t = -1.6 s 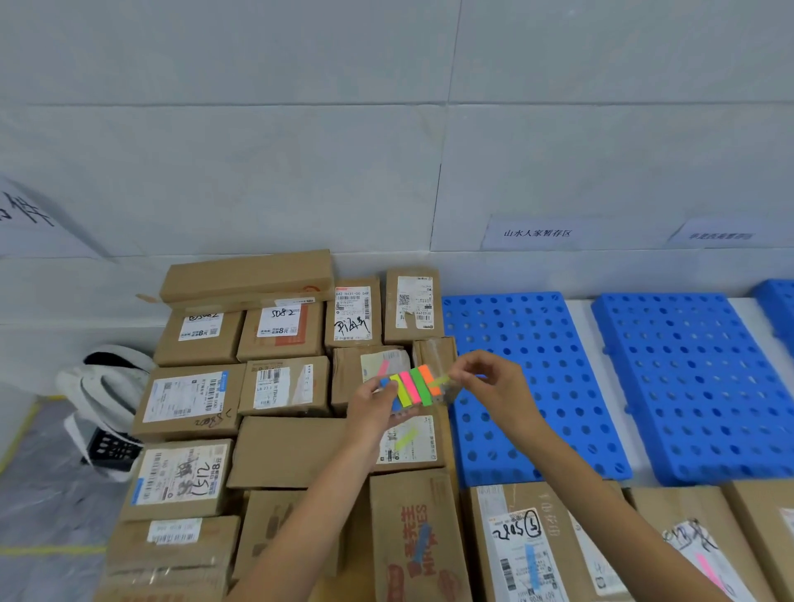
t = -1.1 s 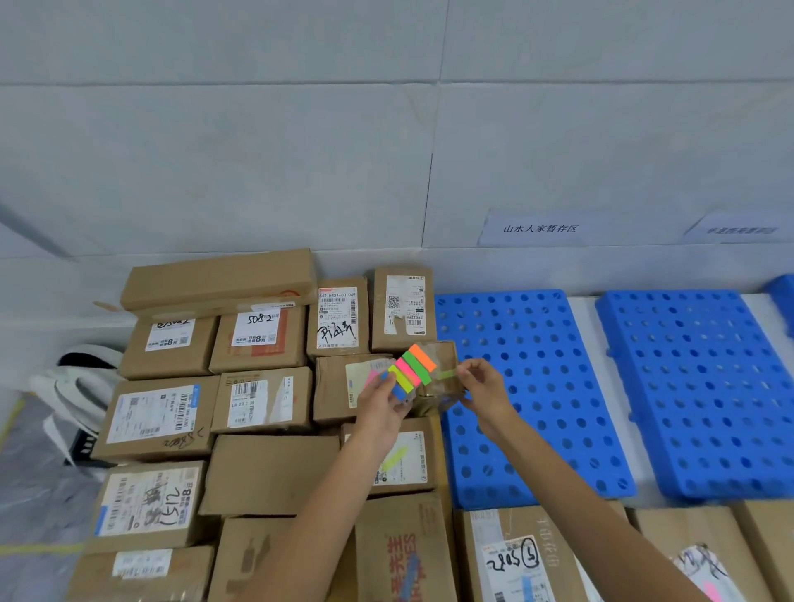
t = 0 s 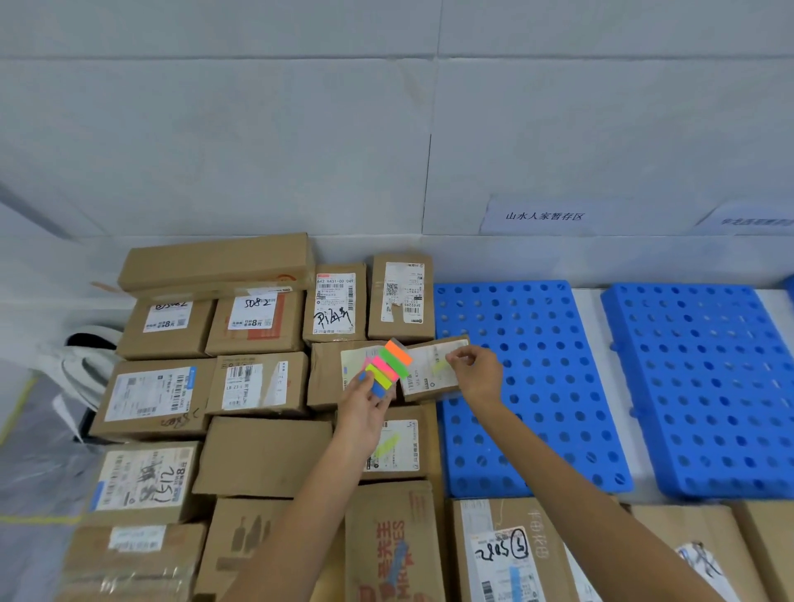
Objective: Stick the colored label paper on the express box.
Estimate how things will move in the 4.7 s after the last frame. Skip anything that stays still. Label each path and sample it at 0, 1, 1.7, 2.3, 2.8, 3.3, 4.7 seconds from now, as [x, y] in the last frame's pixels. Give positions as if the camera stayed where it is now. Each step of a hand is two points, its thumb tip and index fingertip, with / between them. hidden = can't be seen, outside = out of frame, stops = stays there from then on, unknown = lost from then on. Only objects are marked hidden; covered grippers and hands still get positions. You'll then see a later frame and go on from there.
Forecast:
pad of multicolored sticky tabs: [386, 367] [365, 379] [413, 378] [364, 403] [371, 403] [381, 412] [280, 443]
small taped cardboard box: [433, 369] [432, 369] [447, 370] [416, 373] [414, 367] stops
left hand: [375, 374]/[374, 370] [354, 385]/[354, 381] [395, 376]/[398, 374] [345, 394]/[355, 389] [355, 398]/[370, 394] [365, 405]/[385, 404] [243, 438]/[259, 425]
right hand: [452, 353]/[451, 356] [460, 364]/[471, 348] [449, 375]/[479, 354] [404, 390]/[398, 371] [380, 444]/[377, 394] [386, 448]/[380, 409] [310, 439]/[311, 446]

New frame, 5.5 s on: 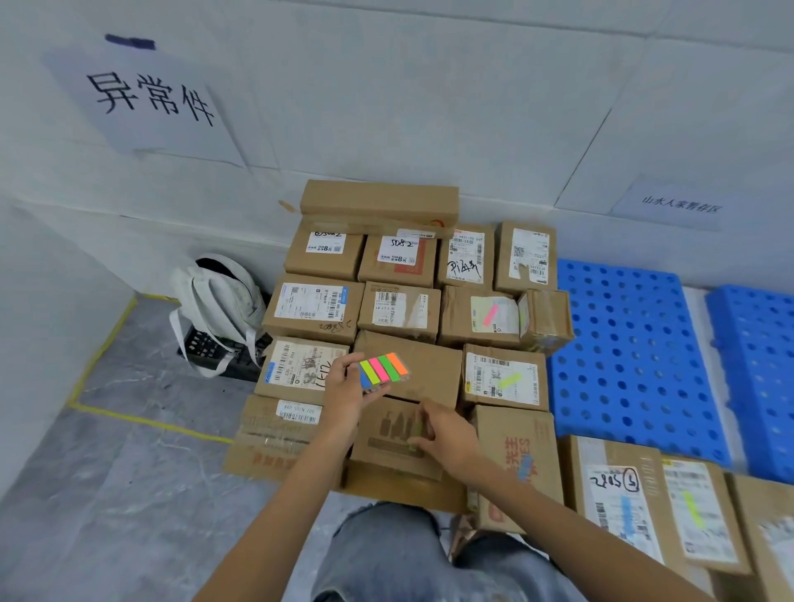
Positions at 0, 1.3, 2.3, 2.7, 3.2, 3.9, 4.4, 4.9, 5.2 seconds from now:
pad of multicolored sticky tabs: [381, 371] [471, 358] [484, 309] [495, 273] [476, 249] [488, 263] [508, 265] [527, 284] [538, 302]
left hand: [356, 363]/[365, 358] [453, 330]/[466, 322] [466, 289]/[477, 281] [471, 259]/[478, 251] [453, 241]/[459, 231] [469, 251]/[472, 245] [491, 243]/[502, 233] [510, 271]/[528, 245] [518, 284]/[538, 255]
right hand: [406, 440]/[419, 422] [475, 352]/[482, 344] [494, 309]/[498, 308] [497, 283]/[502, 279] [547, 237]/[552, 233] [543, 248]/[547, 241] [508, 264]/[504, 251] [518, 287]/[515, 263] [526, 294]/[533, 285]

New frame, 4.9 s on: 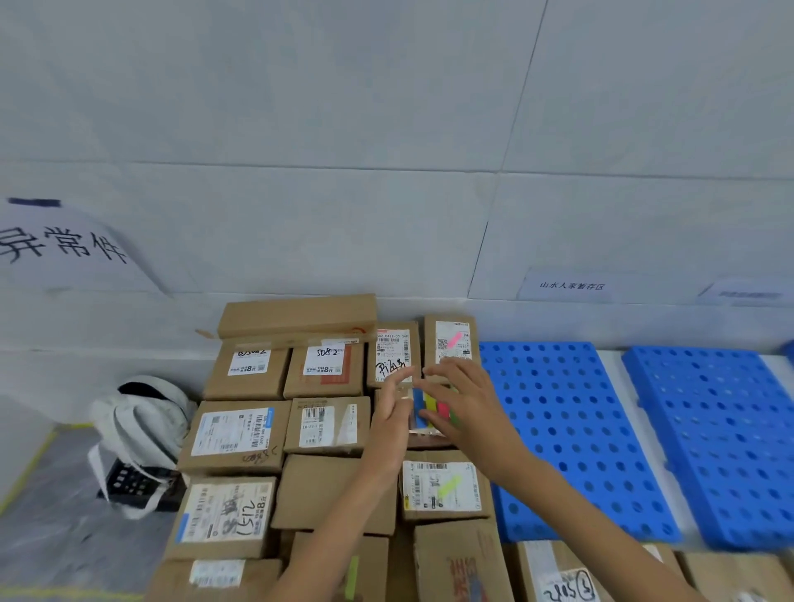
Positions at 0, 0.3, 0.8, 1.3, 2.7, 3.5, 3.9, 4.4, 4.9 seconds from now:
pad of multicolored sticky tabs: [431, 406] [443, 424] [456, 444] [465, 464] [293, 470] [318, 463] [372, 478] [393, 469] [390, 454]
left hand: [412, 395]/[425, 367] [421, 408]/[435, 377] [432, 429]/[452, 402] [442, 436]/[450, 418] [270, 471]/[273, 457] [296, 464]/[300, 449] [358, 457]/[364, 448] [384, 445]/[388, 416] [391, 435]/[391, 420]
right hand: [423, 409]/[418, 384] [432, 415]/[435, 407] [450, 428]/[446, 423] [452, 467]/[454, 468] [351, 498]/[354, 497] [382, 484]/[379, 477] [373, 472]/[369, 444] [395, 460]/[394, 447] [390, 463]/[394, 460]

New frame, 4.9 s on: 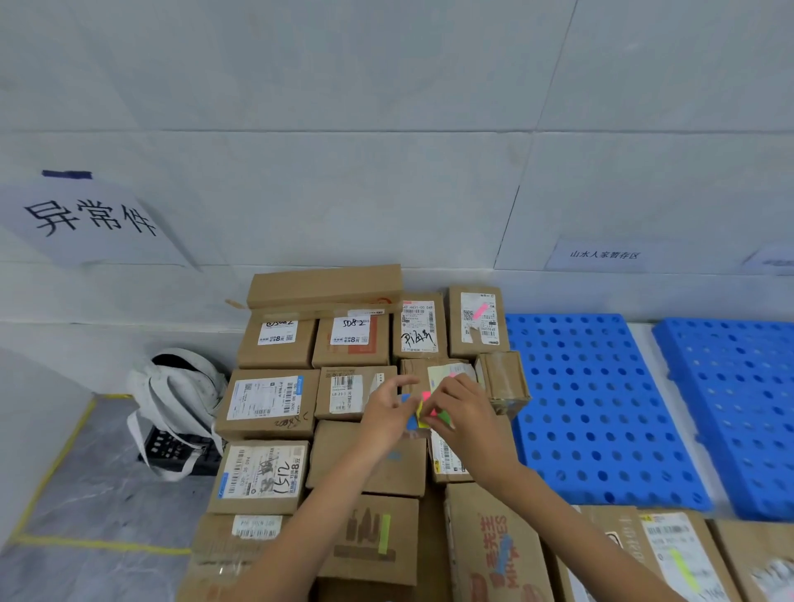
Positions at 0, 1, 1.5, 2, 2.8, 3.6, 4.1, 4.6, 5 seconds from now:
pad of multicolored sticky tabs: [422, 412] [382, 355] [383, 353] [397, 357] [377, 416] [251, 462] [233, 477] [229, 487] [269, 487]
yellow sticky tab: [421, 407] [426, 328] hidden hidden [424, 324] stops
pink sticky tab: hidden hidden hidden hidden hidden [275, 518] [264, 522] stops
left hand: [422, 394]/[422, 380] [369, 348]/[366, 342] [370, 346]/[369, 338] [386, 339]/[385, 319] [380, 387]/[375, 378] [243, 443]/[242, 439] [222, 461]/[223, 455] [219, 472]/[219, 466] [258, 486]/[258, 467]
right hand: [422, 421]/[426, 417] [426, 318]/[428, 318] [414, 316]/[413, 313] [398, 350]/[394, 332] [378, 408]/[379, 402] [282, 508]/[281, 514] [274, 518]/[272, 524] [275, 525]/[276, 528] [284, 490]/[281, 460]

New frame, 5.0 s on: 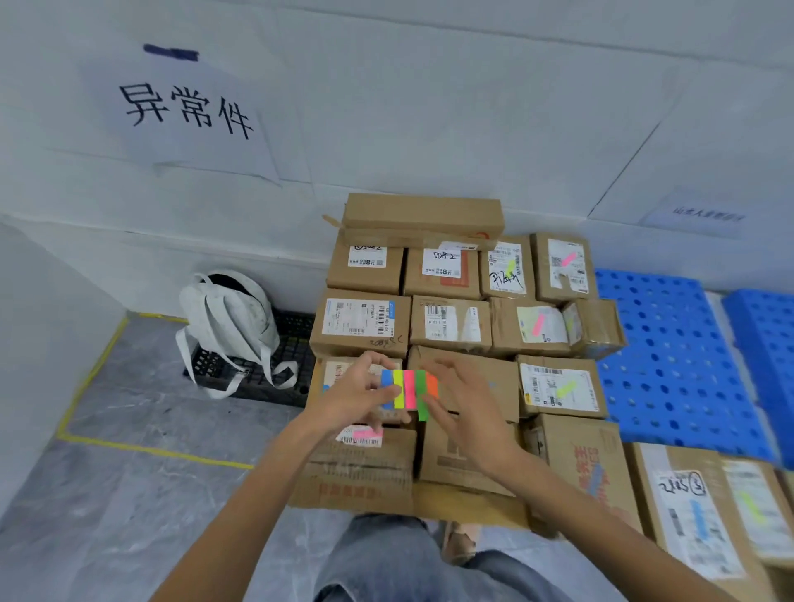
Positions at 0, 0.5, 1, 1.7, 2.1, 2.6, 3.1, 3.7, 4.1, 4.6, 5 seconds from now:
pad of multicolored sticky tabs: [409, 391] [435, 380] [429, 378] [328, 383] [331, 393] [350, 392] [430, 351] [467, 372] [457, 348] [400, 315] [404, 323]
left hand: [400, 389]/[395, 372] [418, 379]/[431, 355] [411, 378]/[424, 352] [315, 380]/[322, 379] [315, 391]/[320, 389] [337, 387]/[330, 384] [434, 360]/[433, 335] [453, 349]/[470, 358] [436, 343]/[450, 346] [381, 315]/[390, 314] [384, 324]/[393, 320]
right hand: [425, 395]/[421, 368] [430, 385]/[426, 351] [422, 372]/[425, 364] [394, 370]/[397, 372] [379, 369]/[385, 370] [390, 359]/[388, 357] [426, 356]/[418, 332] [459, 372]/[459, 364] [459, 367]/[463, 364] [477, 305]/[480, 307] [455, 314]/[463, 309]

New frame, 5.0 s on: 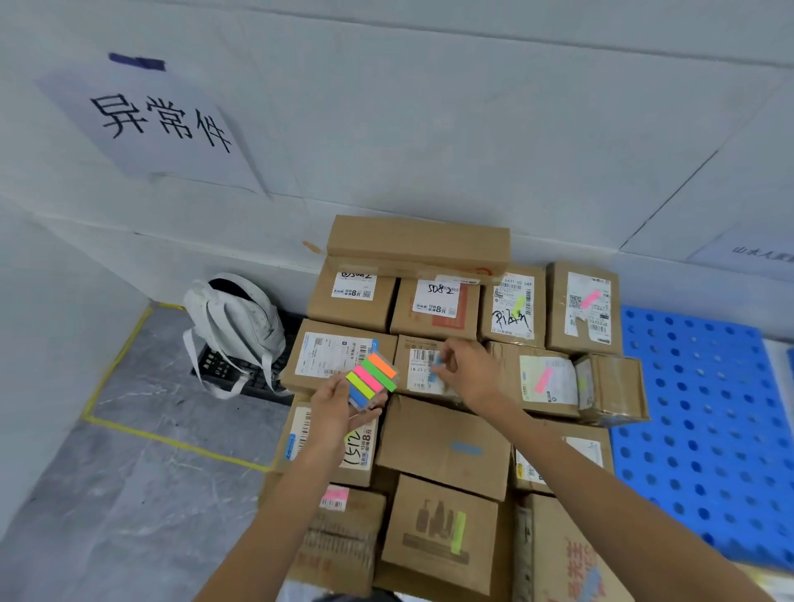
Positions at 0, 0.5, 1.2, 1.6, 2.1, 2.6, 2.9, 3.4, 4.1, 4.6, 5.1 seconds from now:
pad of multicolored sticky tabs: [368, 380] [383, 392] [371, 415] [373, 413] [344, 408] [282, 389] [275, 400] [296, 395] [382, 401] [420, 409] [429, 370]
yellow sticky tab: hidden hidden hidden hidden [334, 411] [339, 360] stops
left hand: [346, 380]/[357, 376] [358, 380]/[364, 377] [358, 395]/[368, 387] [352, 393]/[363, 385] [336, 394]/[342, 387] [262, 385]/[266, 380] [256, 397]/[261, 393] [278, 389]/[284, 383] [363, 387]/[380, 370] [400, 384]/[418, 384] [418, 370]/[430, 367]
right hand: [433, 366]/[443, 361] [416, 352]/[412, 345] [372, 411]/[367, 384] [371, 404]/[373, 397] [340, 421]/[346, 418] [351, 348]/[350, 353] [342, 354]/[351, 355] [345, 351]/[346, 343] [375, 401]/[365, 370] [404, 400]/[407, 395] [418, 396]/[416, 393]

